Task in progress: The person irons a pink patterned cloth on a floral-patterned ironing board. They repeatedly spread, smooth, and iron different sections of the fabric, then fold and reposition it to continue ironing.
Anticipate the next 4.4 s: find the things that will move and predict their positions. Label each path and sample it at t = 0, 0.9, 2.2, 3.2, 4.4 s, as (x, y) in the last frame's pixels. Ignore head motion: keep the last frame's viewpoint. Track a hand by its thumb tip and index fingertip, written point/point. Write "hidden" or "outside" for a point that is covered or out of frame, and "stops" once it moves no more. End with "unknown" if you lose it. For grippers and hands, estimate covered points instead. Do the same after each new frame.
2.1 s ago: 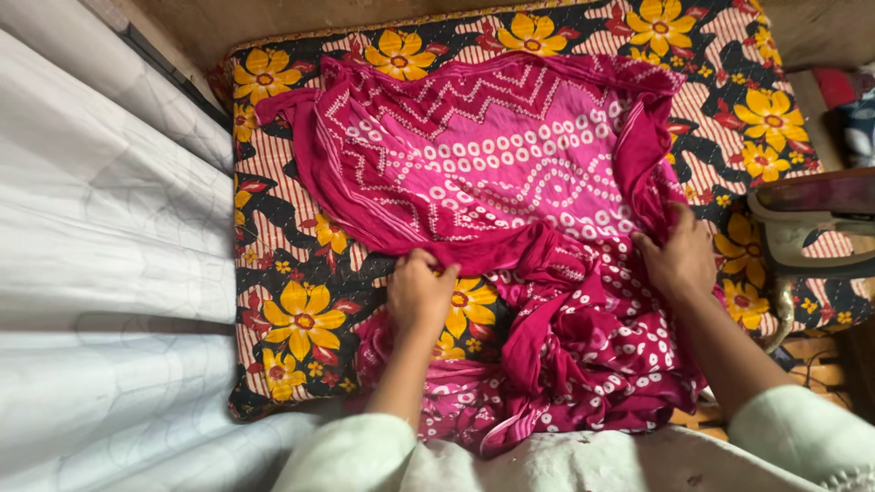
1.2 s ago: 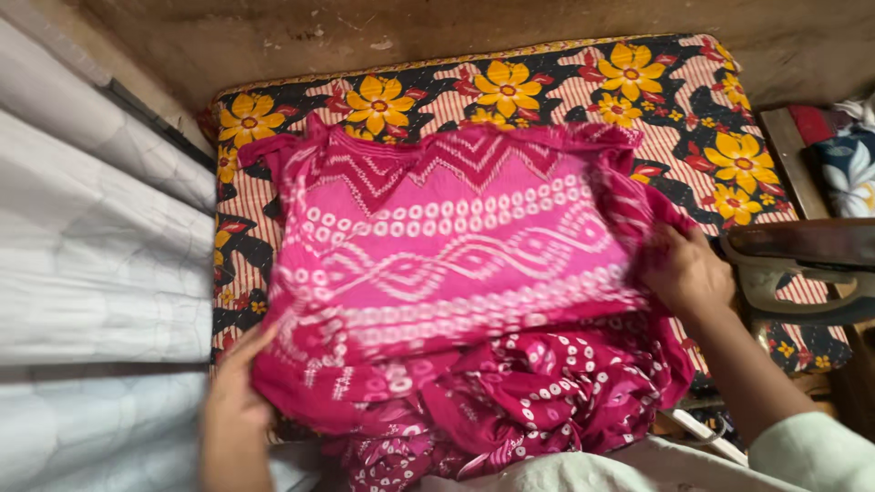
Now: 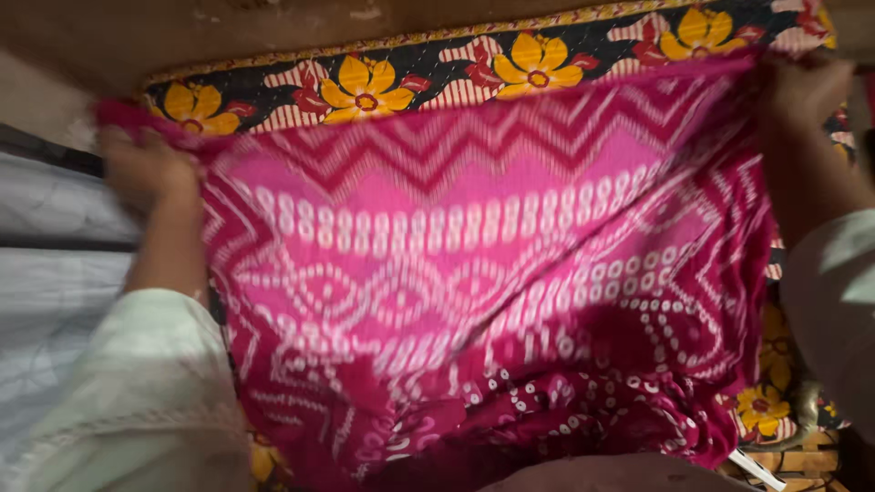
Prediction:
pink patterned cloth: (479, 267) (487, 273) (472, 302) (467, 289) (467, 289)
white and blue clothes iron: outside outside outside (837, 340) (643, 205)
left hand: (149, 137)/(142, 141) (326, 392)/(284, 359) (430, 472)/(469, 448) (539, 450)/(524, 376) (470, 198)/(456, 153)
right hand: (766, 55)/(773, 49) (679, 324)/(692, 278) (677, 419)/(674, 380) (840, 307)/(836, 272) (634, 163)/(660, 156)

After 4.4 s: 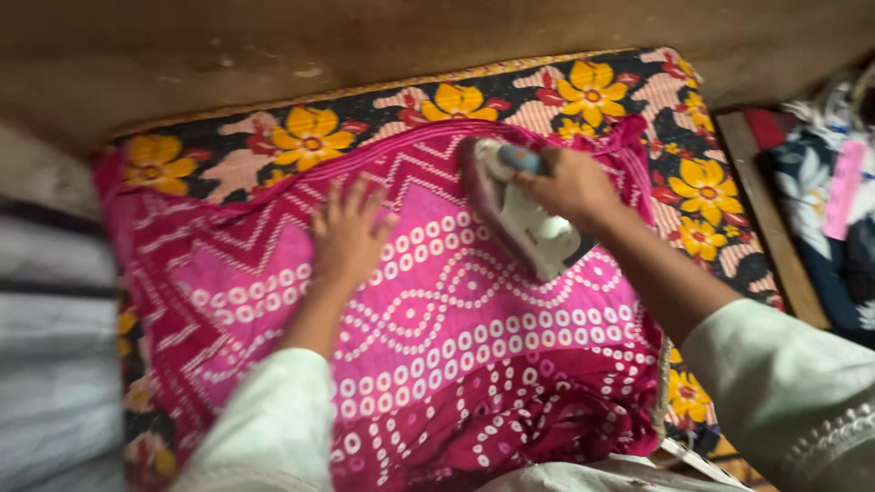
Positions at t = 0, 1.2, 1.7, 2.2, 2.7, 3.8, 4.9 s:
pink patterned cloth: (410, 307) (364, 326) (376, 312) (335, 323) (342, 310) (406, 308) (406, 308)
white and blue clothes iron: (522, 208) (241, 193) (216, 231) (190, 289) (170, 367) (598, 211) (602, 251)
left hand: (395, 216)/(382, 182) (63, 217)/(40, 194) (160, 370)/(155, 376) (41, 439)/outside (52, 406)/(34, 403) (360, 292)/(340, 255) (366, 277)/(344, 244)
right hand: (518, 180)/(541, 175) (215, 180)/(218, 150) (192, 223)/(193, 192) (165, 290)/(188, 256) (129, 381)/(158, 336) (601, 157)/(643, 175) (615, 197)/(615, 231)

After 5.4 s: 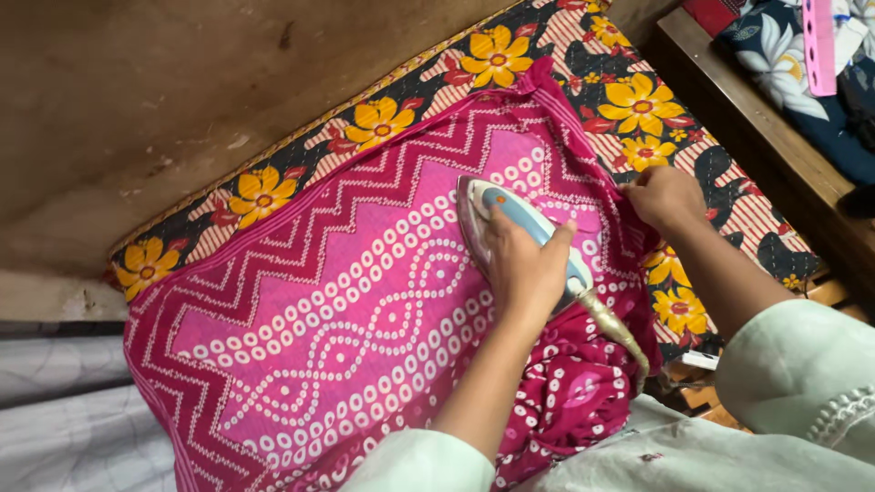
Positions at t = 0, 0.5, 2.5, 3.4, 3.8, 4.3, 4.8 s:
pink patterned cloth: (390, 307) (402, 297) (442, 161) (442, 161) (444, 255) (433, 265) (410, 310)
white and blue clothes iron: (520, 243) (545, 233) (595, 192) (588, 126) (581, 112) (560, 100) (588, 90)
left hand: (570, 215)/(484, 196) (579, 230)/(527, 218) (547, 154)/(543, 150) (456, 136)/(441, 114) (427, 137)/(439, 121) (424, 131)/(437, 110) (482, 211)/(461, 184)
right hand: (623, 188)/(645, 189) (606, 176)/(617, 184) (647, 164)/(659, 151) (592, 106)/(585, 92) (562, 85)/(580, 81) (537, 92)/(547, 76) (564, 48)/(601, 63)

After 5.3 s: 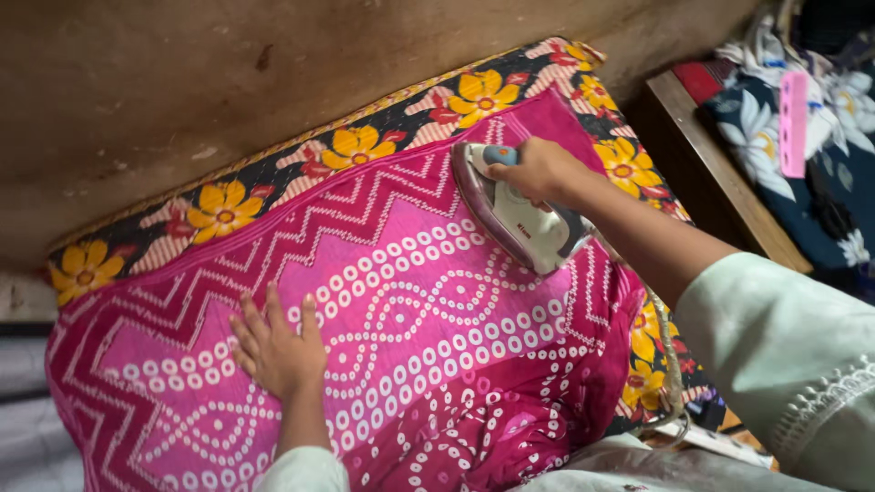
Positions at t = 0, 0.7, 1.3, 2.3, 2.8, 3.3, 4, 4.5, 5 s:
pink patterned cloth: (376, 321) (376, 321) (376, 321) (376, 321) (376, 321) (376, 321) (343, 296) (297, 309) (314, 324)
white and blue clothes iron: (517, 208) (346, 215) (150, 362) (300, 304) (398, 371) (292, 277) (351, 117) (340, 212) (534, 300)
left hand: (310, 297)/(269, 279) (188, 315)/(141, 312) (153, 367)/(111, 370) (153, 372)/(108, 372) (159, 359)/(113, 359) (346, 164)/(347, 149) (331, 119)/(336, 119) (378, 339)/(363, 302) (493, 406)/(487, 373)
right hand: (493, 172)/(521, 186) (402, 181)/(433, 168) (265, 290)/(293, 264) (384, 190)/(430, 213) (506, 258)/(535, 262) (398, 224)/(432, 210) (420, 151)/(449, 133) (440, 195)/(478, 193) (667, 235)/(622, 267)

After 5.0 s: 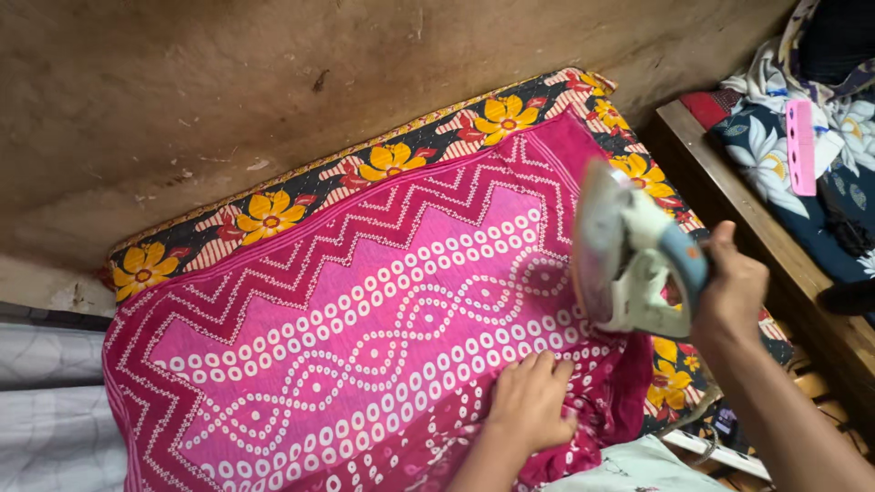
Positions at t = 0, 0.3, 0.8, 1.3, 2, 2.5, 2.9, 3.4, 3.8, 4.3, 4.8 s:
pink patterned cloth: (383, 335) (375, 350) (375, 348) (371, 367) (371, 367) (359, 386) (402, 385) (430, 377) (461, 388) (447, 408) (454, 387)
white and blue clothes iron: (636, 253) (825, 285) (873, 366) (737, 367) (655, 481) stops
left hand: (565, 403)/(554, 373) (454, 379)/(451, 370) (452, 391)/(441, 376) (367, 421)/(368, 411) outside outside outside/(305, 436) outside/(432, 466) outside outside outside
right hand: (723, 222)/(680, 258) (820, 237)/(769, 248) (787, 268)/(737, 287) (774, 325)/(747, 317) (636, 351)/(650, 358) (484, 436)/(476, 410) (384, 434)/(397, 369) (444, 320)/(439, 315) (550, 290)/(564, 277) (407, 395)/(368, 365) (497, 327)/(448, 277)

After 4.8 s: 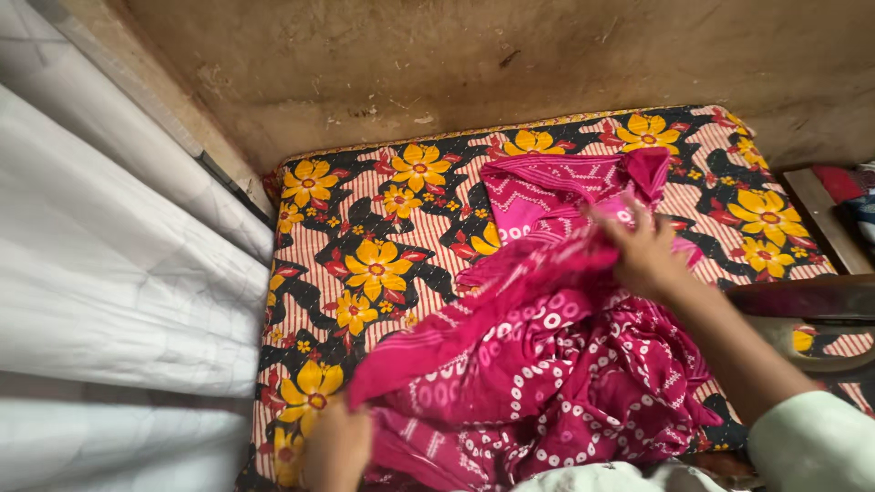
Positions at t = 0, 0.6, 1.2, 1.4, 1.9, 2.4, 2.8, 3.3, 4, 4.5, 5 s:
pink patterned cloth: (547, 335) (533, 373) (460, 352) (465, 267) (448, 269) (450, 271) (453, 264) (467, 266) (445, 265) (475, 292) (469, 295)
left hand: (368, 401)/(357, 397) (472, 409)/(463, 391) (274, 273)/(288, 257) (200, 226)/(204, 207) (203, 155)/(204, 140) (316, 157)/(293, 134) (484, 355)/(471, 294) (360, 362)/(361, 357) (484, 321)/(486, 313) (444, 342)/(435, 285) (453, 409)/(454, 403)
right hand: (626, 267)/(593, 214) (541, 430)/(522, 413) (635, 258)/(625, 263) (728, 86)/(718, 82) (676, 104)/(663, 97) (583, 130)/(617, 104) (597, 290)/(617, 294) (653, 298)/(683, 274) (637, 297)/(630, 291) (605, 337)/(621, 312) (578, 399)/(563, 388)

